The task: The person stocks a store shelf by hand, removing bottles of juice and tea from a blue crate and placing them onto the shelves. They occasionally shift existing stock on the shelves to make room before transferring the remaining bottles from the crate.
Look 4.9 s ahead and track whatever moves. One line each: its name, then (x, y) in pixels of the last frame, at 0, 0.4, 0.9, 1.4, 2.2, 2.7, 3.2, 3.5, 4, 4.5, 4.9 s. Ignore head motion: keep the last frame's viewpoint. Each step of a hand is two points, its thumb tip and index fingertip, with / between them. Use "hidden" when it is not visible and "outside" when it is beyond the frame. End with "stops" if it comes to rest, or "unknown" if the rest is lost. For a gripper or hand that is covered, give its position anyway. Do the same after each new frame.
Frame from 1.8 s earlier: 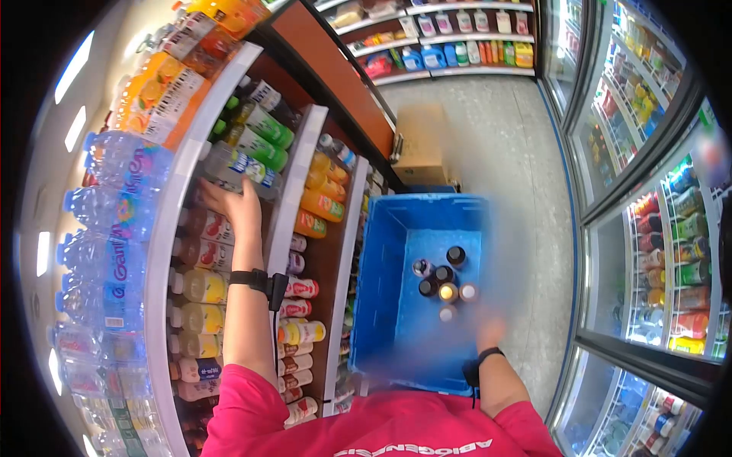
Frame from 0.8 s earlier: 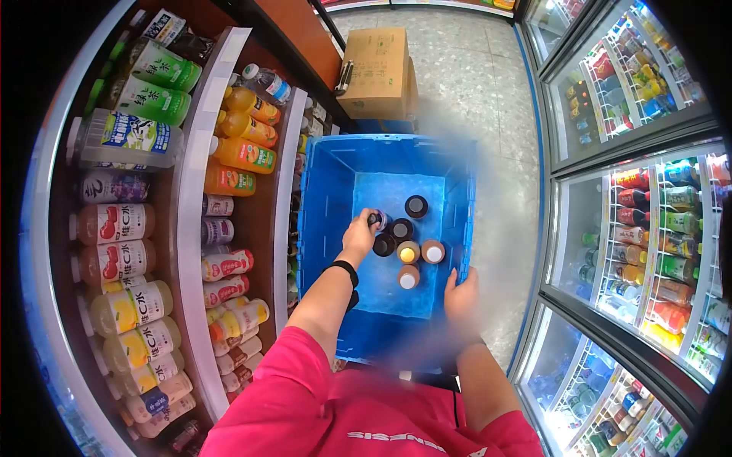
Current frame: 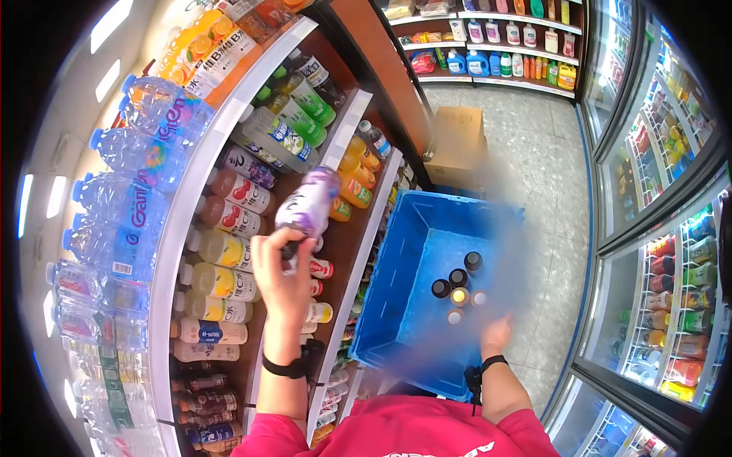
purple and white label bottle: (307, 208) (269, 184) (261, 171) stops
pink juice bottle with white cap: (455, 316) (455, 316) (455, 316) (455, 316) (455, 316) (458, 316) (441, 316) (402, 300) (265, 239) (253, 200) (252, 197)
left hand: (310, 239)/(299, 234) (260, 185)/(249, 177) (239, 158)/(210, 154) (392, 210)/(391, 195) (462, 302)/(458, 291) (458, 324)/(455, 307) (439, 321)/(433, 306) (397, 309)/(388, 294) (262, 260)/(234, 250) (231, 181)/(215, 180) (268, 212)/(248, 202)

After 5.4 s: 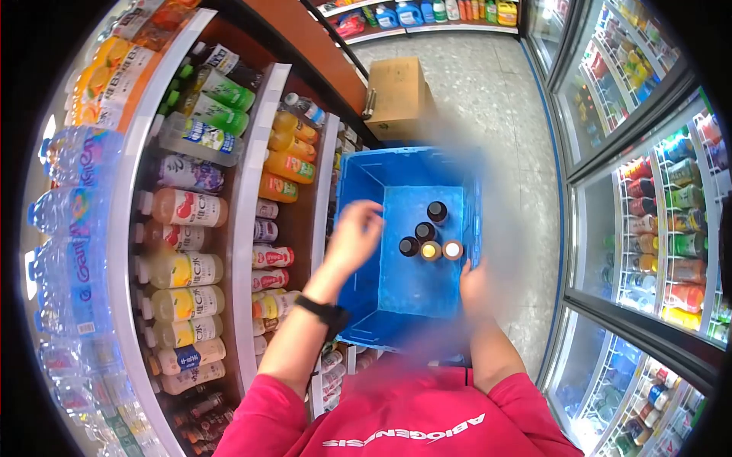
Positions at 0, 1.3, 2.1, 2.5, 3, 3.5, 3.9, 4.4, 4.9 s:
pink juice bottle with white cap: (452, 250) (283, 252) (186, 239) stops
milk tea bottle with yellow cap: (430, 250) (430, 250) (430, 250) (430, 250) (430, 250) (432, 251) (426, 261) (324, 343) (218, 430)
left hand: (377, 224)/(376, 212) (262, 280)/(240, 257) (153, 241)/(139, 231) (200, 241)/(175, 225) (412, 258)/(410, 249) (434, 258)/(429, 246) (427, 266)/(421, 252) (318, 372)/(301, 359) (217, 449)/(201, 449)

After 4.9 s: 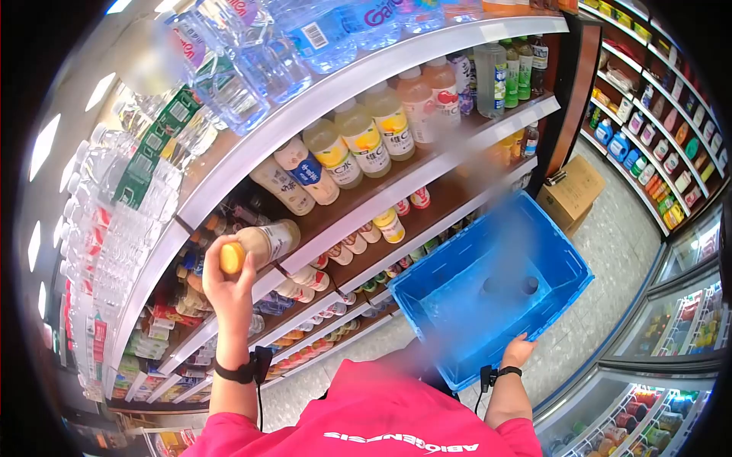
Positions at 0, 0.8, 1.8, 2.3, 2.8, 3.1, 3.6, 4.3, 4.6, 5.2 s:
blue plastic crate: (492, 288) (492, 288) (493, 290) (499, 290) (505, 286) (503, 286) (498, 287) (507, 282) stops
milk tea bottle with yellow cap: (263, 244) (268, 217) (263, 210) stops
dark juice bottle with black cap: (491, 284) (491, 284) (491, 284) (491, 284) (496, 285) (503, 257) (469, 182) (447, 169) (450, 166) (454, 168)
left hand: (250, 256)/(234, 239) (255, 208)/(227, 189) (422, 268)/(427, 251) (483, 294)/(482, 279) (494, 290)/(499, 278) (502, 258)/(503, 246) (471, 186)/(468, 172) (451, 181)/(435, 169) (457, 185)/(443, 172) (514, 296)/(522, 285)

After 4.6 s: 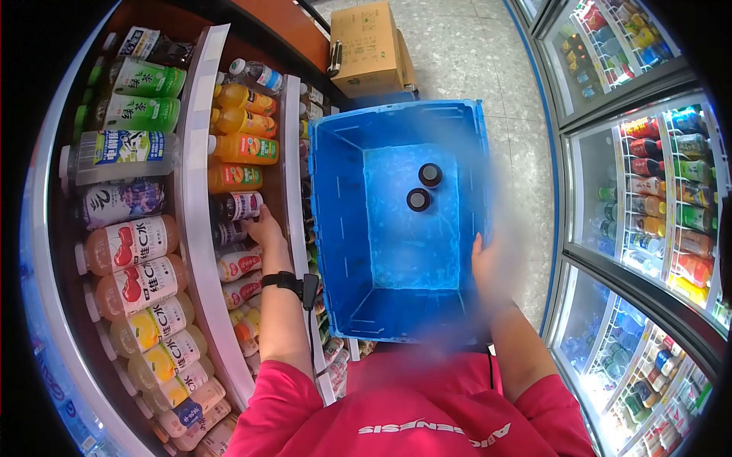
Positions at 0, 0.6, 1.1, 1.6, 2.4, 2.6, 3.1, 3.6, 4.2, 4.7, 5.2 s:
dark juice bottle with black cap: (419, 200) (420, 200) (403, 222) (258, 244) (249, 236) stops
dark juice bottle with black cap: (430, 175) (430, 175) (430, 175) (430, 175) (430, 175) (430, 175) (430, 175) (433, 176) (392, 202) (255, 208) (255, 203)
left hand: (263, 206)/(243, 211) (427, 211)/(422, 191) (398, 229)/(390, 218) (255, 252)/(243, 249) (298, 238)/(279, 221) (291, 233)/(270, 221) (371, 204)/(364, 183) (434, 187)/(435, 165) (386, 201)/(379, 187) (253, 215)/(236, 209) (246, 202)/(220, 194)

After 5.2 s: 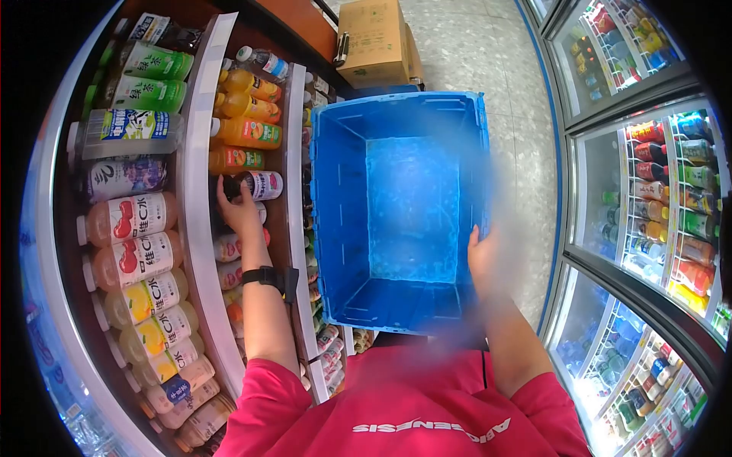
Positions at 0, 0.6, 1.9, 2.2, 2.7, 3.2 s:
left hand: (246, 184)/(221, 175) (285, 204)/(244, 203) (352, 265)/(332, 242) (334, 266)/(313, 247) (339, 271)/(308, 247) (343, 271)/(307, 246)

